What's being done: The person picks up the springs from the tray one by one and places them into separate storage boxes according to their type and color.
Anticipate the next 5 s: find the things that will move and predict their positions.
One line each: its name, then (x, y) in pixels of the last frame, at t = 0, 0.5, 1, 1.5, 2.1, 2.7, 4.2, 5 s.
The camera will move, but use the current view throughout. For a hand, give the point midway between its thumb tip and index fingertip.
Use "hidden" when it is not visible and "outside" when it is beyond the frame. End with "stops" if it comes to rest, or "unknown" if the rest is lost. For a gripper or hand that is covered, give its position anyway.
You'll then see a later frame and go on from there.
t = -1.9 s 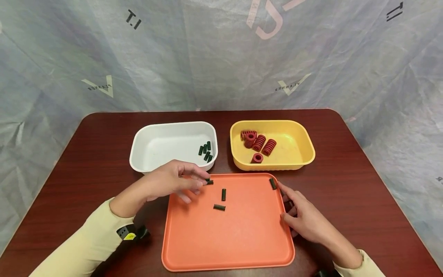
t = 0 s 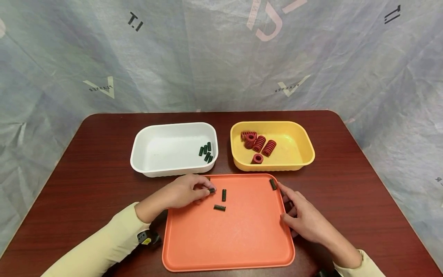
small dark green spring: (212, 190) (212, 191) (209, 181) (200, 158) (192, 137) (190, 134) (199, 152) (199, 152)
left hand: (212, 193) (212, 194) (212, 183) (203, 158) (194, 137) (191, 134) (189, 144) (198, 139)

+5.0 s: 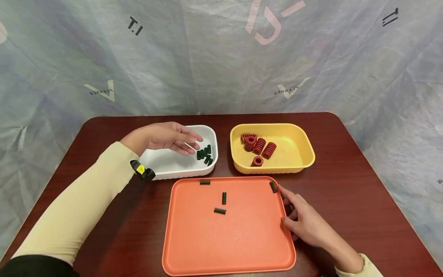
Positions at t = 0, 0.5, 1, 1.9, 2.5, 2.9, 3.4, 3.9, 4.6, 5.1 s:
small dark green spring: (205, 182) (205, 182) (205, 182) (206, 191) (206, 199) (208, 200) (209, 194) (206, 180) (193, 139) (184, 131)
left hand: (197, 141) (200, 152) (204, 173) (202, 188) (207, 199) (210, 201) (211, 192) (209, 179) (195, 137) (187, 128)

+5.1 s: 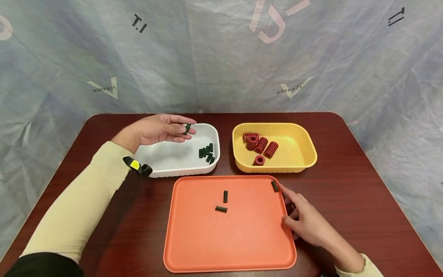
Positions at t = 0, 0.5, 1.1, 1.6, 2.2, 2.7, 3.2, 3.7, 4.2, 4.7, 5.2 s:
small dark green spring: (187, 129) (185, 134) (188, 145) (188, 145) (198, 153) stops
small dark green spring: (226, 196) (226, 196) (226, 196) (226, 196) (226, 196) (226, 196) (226, 196) (226, 196) (227, 193) (266, 182) (266, 182)
left hand: (190, 127) (188, 132) (191, 145) (191, 144) (190, 142) (195, 148) (215, 169) (220, 196) (225, 205) (225, 215) (224, 213)

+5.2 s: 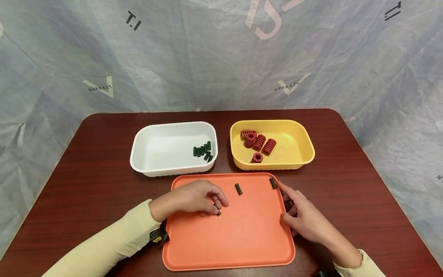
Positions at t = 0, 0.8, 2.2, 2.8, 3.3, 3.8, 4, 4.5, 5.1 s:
small dark green spring: (217, 212) (221, 200) (186, 133) (180, 129) (181, 135) (190, 152) stops
left hand: (222, 211) (225, 196) (188, 131) (181, 128) (181, 134) (183, 140) (183, 141) (192, 140) (225, 162)

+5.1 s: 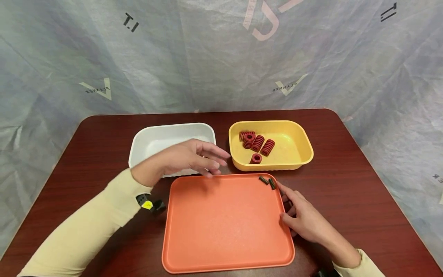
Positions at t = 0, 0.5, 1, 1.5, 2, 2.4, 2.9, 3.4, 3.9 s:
small dark green spring: (264, 180) (264, 180) (264, 180) (264, 182) (262, 189) (260, 191) (253, 187) (232, 163) (205, 141)
left hand: (224, 163) (257, 181) (266, 183) (268, 186) (260, 187) (259, 192) (253, 189) (234, 165) (208, 142)

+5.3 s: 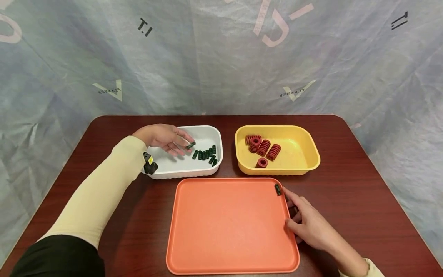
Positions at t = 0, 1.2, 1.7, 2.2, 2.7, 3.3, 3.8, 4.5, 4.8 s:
small dark green spring: (278, 189) (278, 189) (278, 189) (278, 189) (280, 197) (280, 202) (277, 201) (270, 198) (261, 194)
left hand: (190, 144) (216, 144) (261, 175) (279, 190) (280, 191) (280, 200) (276, 201) (266, 198) (260, 194)

